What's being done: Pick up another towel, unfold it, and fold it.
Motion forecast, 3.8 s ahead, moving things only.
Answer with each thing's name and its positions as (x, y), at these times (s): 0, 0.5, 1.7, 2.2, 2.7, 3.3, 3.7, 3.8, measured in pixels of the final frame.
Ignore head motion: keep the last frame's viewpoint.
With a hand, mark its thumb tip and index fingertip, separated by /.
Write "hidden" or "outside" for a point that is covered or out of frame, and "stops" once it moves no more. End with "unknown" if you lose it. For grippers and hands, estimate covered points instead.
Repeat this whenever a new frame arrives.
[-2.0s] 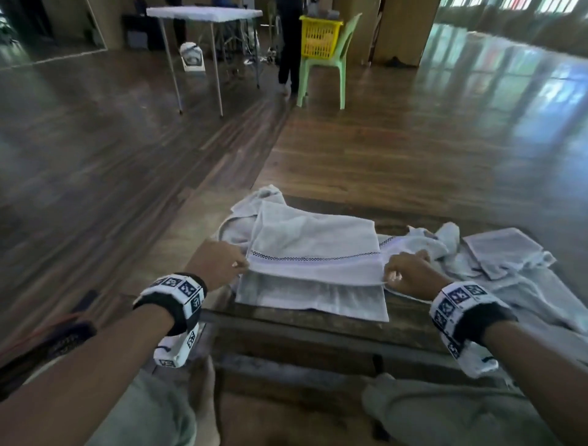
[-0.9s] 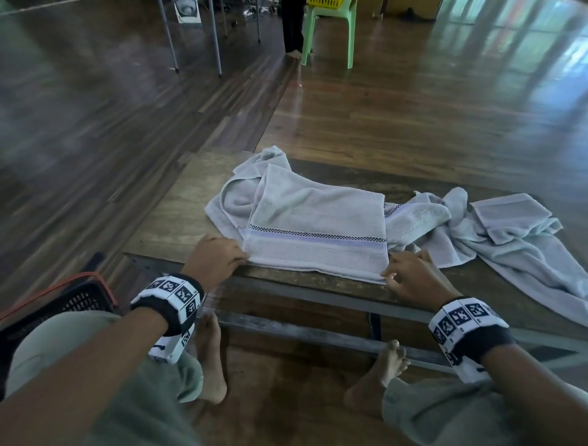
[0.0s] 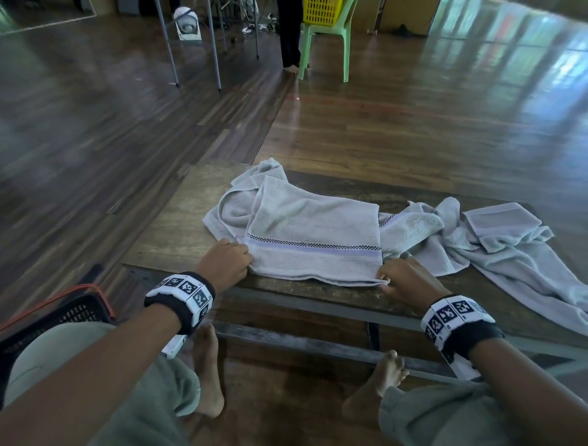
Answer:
light grey towel with checkered stripe: (314, 235) (328, 214) (324, 246) (323, 257) (321, 258) (321, 267) (328, 254) (331, 253)
left hand: (230, 278)/(234, 276) (253, 178)/(247, 179) (248, 200)/(247, 204) (250, 282)/(251, 283) (246, 281)/(250, 278) (235, 299)/(237, 291) (247, 239)/(249, 232) (243, 226)/(247, 215)
right hand: (381, 284)/(378, 281) (414, 194)/(410, 192) (414, 216)/(408, 213) (402, 294)/(395, 286) (399, 301)/(391, 289) (399, 327)/(393, 311) (419, 256)/(417, 250) (433, 238)/(429, 237)

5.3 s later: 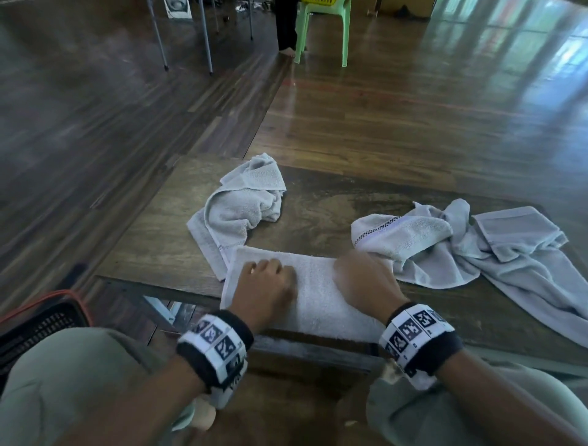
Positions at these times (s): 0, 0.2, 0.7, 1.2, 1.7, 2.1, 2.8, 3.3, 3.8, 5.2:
light grey towel with checkered stripe: (314, 292) (310, 288) (272, 268) (267, 272) (272, 269) (316, 266) (296, 265) (290, 268) (299, 288) (289, 303)
left hand: (292, 283)/(288, 275) (307, 289)/(290, 271) (276, 286)/(280, 273) (332, 342)/(336, 320) (338, 325)/(338, 318) (364, 299)/(359, 293) (254, 259)/(247, 264) (247, 262)/(240, 268) (250, 262)/(246, 266) (277, 257)/(279, 257)
right hand: (336, 274)/(336, 267) (325, 298)/(324, 282) (349, 251)/(350, 253) (347, 263)/(353, 262) (350, 252)/(355, 250) (389, 228)/(388, 231) (302, 217)/(297, 218) (284, 221)/(282, 223) (303, 242)/(302, 244) (315, 261)/(313, 262)

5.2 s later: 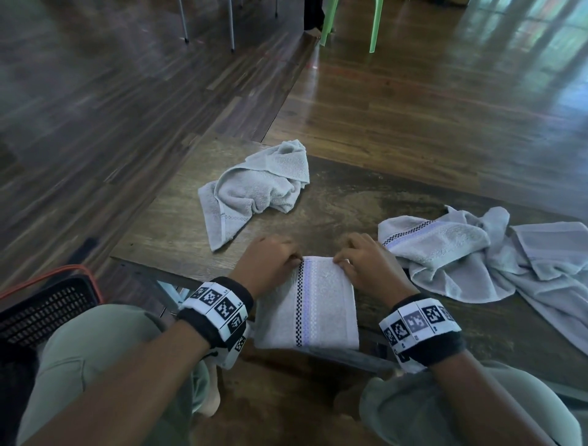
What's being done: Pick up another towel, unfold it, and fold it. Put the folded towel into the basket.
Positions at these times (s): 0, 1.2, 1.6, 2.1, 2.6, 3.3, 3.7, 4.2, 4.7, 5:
light grey towel with checkered stripe: (310, 303) (312, 302) (312, 293) (308, 293) (310, 296) (315, 319) (352, 300) (210, 281) outside outside
left hand: (301, 254)/(302, 254) (301, 280)/(305, 267) (305, 277)/(301, 250) (272, 263)/(266, 248) (284, 276)/(272, 268) (284, 288)/(271, 279) (302, 265)/(293, 241) (81, 255)/(76, 221) outside outside
right hand: (340, 261)/(337, 262) (328, 284)/(329, 269) (322, 278)/(329, 252) (343, 276)/(350, 255) (340, 284)/(347, 301) (341, 313)/(344, 319) (424, 275)/(409, 284) (294, 246)/(286, 252) outside outside

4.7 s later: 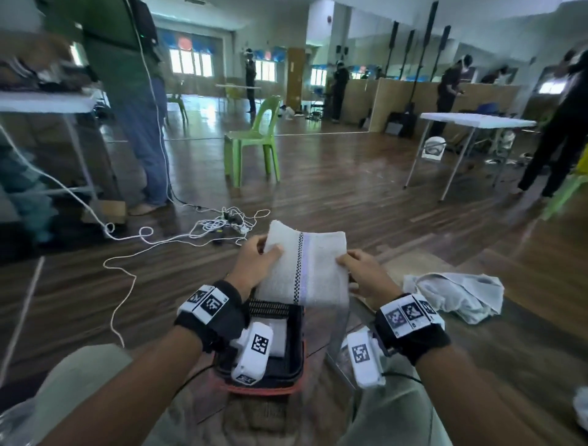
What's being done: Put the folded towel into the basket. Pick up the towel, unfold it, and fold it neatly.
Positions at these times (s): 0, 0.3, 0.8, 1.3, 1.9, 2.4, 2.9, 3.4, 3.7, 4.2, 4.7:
light grey towel with checkered stripe: (304, 267) (271, 278) (263, 331) (267, 327) (266, 332) (266, 330) (266, 334) (270, 325) stops
left hand: (282, 245)/(278, 241) (250, 260)/(244, 257) (248, 322)/(247, 318) (253, 322)/(250, 317) (251, 325)/(249, 321) (258, 323)/(257, 312) (261, 330)/(258, 318) (257, 308)/(252, 312) (278, 246)/(272, 249) (354, 240)/(343, 238) (467, 273)/(451, 271)
right hand: (337, 258)/(334, 258) (299, 268)/(298, 267) (281, 325)/(281, 325) (286, 324)/(287, 319) (282, 330)/(283, 330) (274, 331)/(279, 320) (272, 334)/(278, 322) (277, 313)/(281, 320) (300, 256)/(300, 263) (389, 254)/(393, 256) (524, 308)/(519, 309)

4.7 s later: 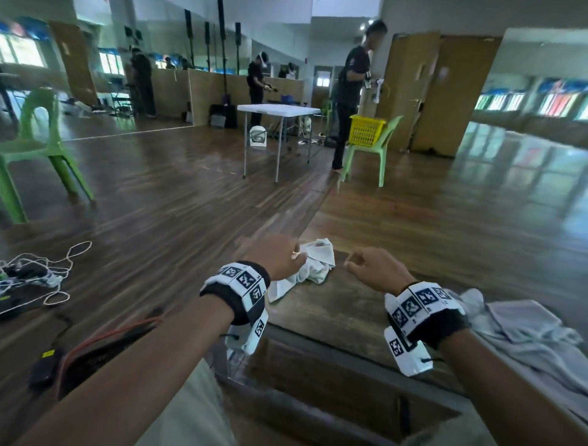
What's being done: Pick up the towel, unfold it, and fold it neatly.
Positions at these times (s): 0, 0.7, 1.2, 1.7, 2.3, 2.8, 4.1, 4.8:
light grey towel with checkered stripe: (309, 264) (300, 262) (302, 264) (291, 263) (340, 273) (354, 278) (367, 189) (371, 155)
left hand: (306, 251)/(295, 253) (288, 283)/(277, 284) (273, 280)/(272, 281) (280, 236)/(272, 239) (360, 204)/(353, 206) (372, 224)/(363, 228) (310, 89)/(308, 92) outside
right hand: (347, 264)/(344, 265) (311, 271)/(308, 268) (288, 280)/(283, 278) (294, 242)/(296, 241) (366, 221)/(368, 221) (382, 222)/(383, 225) (499, 100)/(507, 95) outside

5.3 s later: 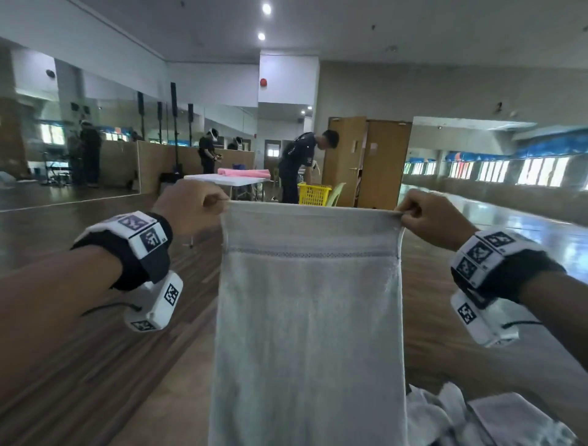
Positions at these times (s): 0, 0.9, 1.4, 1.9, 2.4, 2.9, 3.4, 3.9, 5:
light grey towel with checkered stripe: (311, 326) outside (297, 419) (296, 422) (296, 425) (295, 431) (296, 436) (307, 412) outside
left hand: (226, 207)/(226, 207) outside (231, 419)/(230, 425) outside outside outside outside (225, 389)/(223, 387) outside
right hand: (404, 218)/(399, 218) outside (355, 419)/(352, 431) outside outside outside outside (407, 394)/(403, 392) outside

